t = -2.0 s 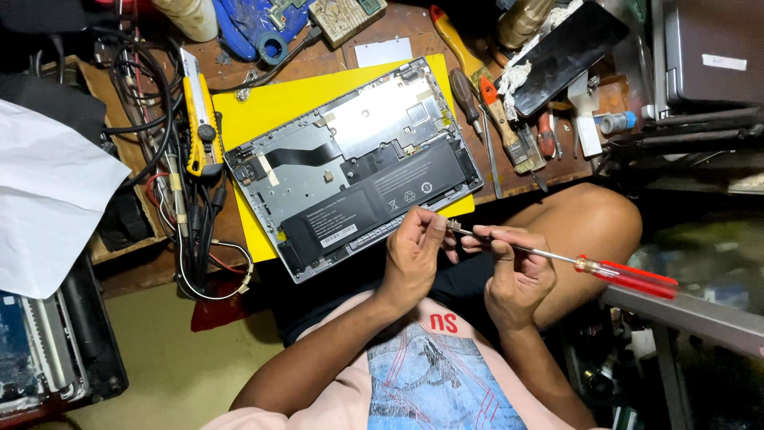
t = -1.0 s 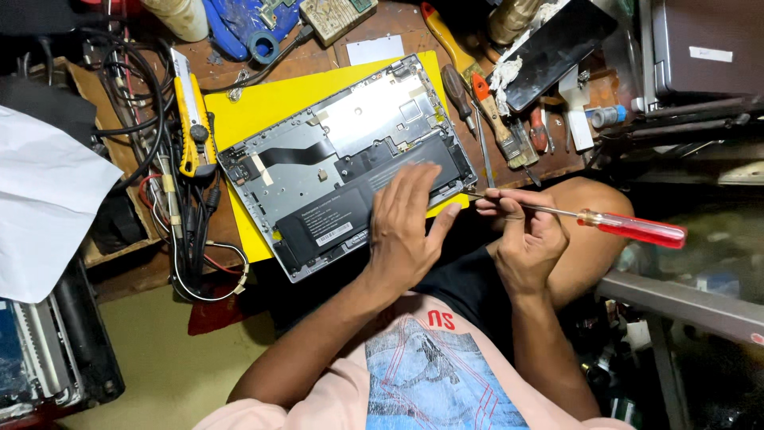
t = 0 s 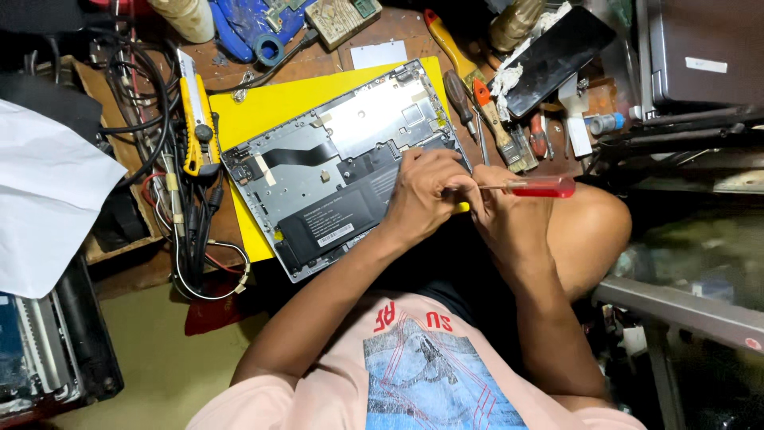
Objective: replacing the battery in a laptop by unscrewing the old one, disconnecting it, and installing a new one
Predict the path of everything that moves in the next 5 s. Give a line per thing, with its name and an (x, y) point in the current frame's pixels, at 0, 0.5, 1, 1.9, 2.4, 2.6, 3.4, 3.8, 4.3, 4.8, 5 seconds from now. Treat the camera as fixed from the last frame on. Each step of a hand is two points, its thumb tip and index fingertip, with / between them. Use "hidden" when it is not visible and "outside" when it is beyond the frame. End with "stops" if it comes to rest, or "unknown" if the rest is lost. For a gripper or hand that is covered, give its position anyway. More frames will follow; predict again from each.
long screwdriver with red handle: (513, 186) (523, 174) (523, 168) (586, 174) (573, 184) (545, 193) (543, 226) (502, 221) (422, 230) (373, 256) (375, 253)
left hand: (462, 191)/(467, 192) (460, 194)/(490, 176) (479, 189)/(495, 182) (454, 207)/(447, 181) (436, 200)/(433, 199) (421, 204)/(422, 200) (397, 202)/(406, 200) (374, 212)/(385, 205) (291, 235)/(256, 199) (294, 242)/(265, 210) (292, 246)/(267, 215)
right hand: (460, 172)/(485, 197) (495, 173)/(531, 159) (510, 168)/(534, 143) (482, 186)/(479, 186) (468, 186)/(470, 189) (447, 196)/(456, 198) (442, 208)/(456, 212) (405, 217)/(421, 217) (348, 244)/(351, 243) (319, 269)/(311, 268) (321, 265)/(311, 266)

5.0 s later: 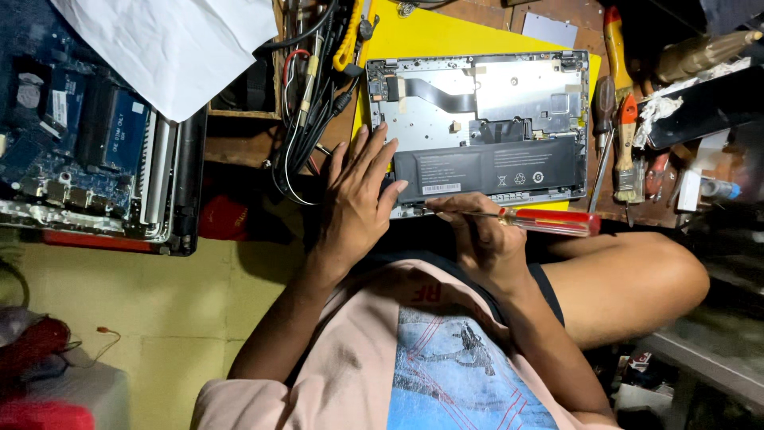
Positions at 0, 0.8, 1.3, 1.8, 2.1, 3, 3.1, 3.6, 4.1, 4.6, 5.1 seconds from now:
long screwdriver with red handle: (511, 216) (434, 224) (439, 237) (452, 247) (452, 243) outside outside outside outside (663, 36) (651, 39)
left hand: (406, 181)/(396, 140) (399, 209)/(429, 213) (394, 220)/(416, 230) (421, 214)/(422, 223) (445, 218)/(434, 229) (543, 143)/(553, 149) (542, 149)/(549, 152) (533, 158)/(537, 160) (540, 156)/(547, 160) (446, 104)/(458, 94) (500, 133)/(501, 103)
right hand: (443, 208)/(434, 206) (428, 258)/(435, 188) (431, 269)/(448, 203) (436, 255)/(450, 194) (451, 242)/(449, 218) (696, 79)/(677, 116) (721, 57)/(709, 92) (719, 19)/(727, 47) (675, 59)/(673, 86) (619, 87)/(610, 106) (601, 92)/(605, 106)

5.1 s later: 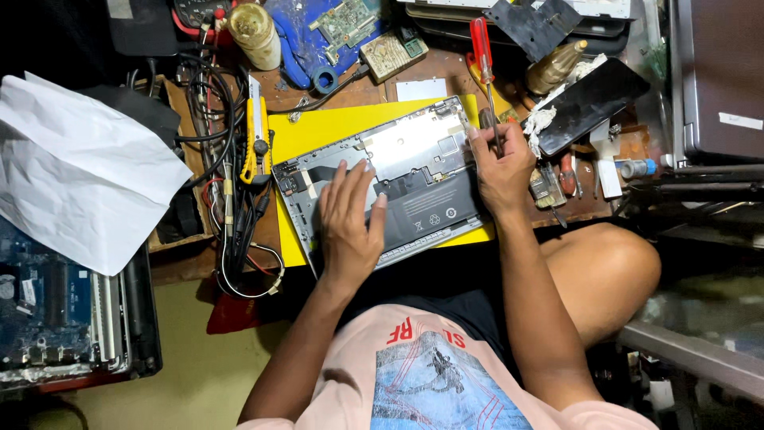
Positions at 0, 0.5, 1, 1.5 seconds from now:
long screwdriver with red handle: (487, 78) (486, 78) (487, 79) (469, 91)
left hand: (378, 195)/(372, 171) (456, 190)/(421, 148) (449, 210)/(419, 163) (447, 213)/(437, 179)

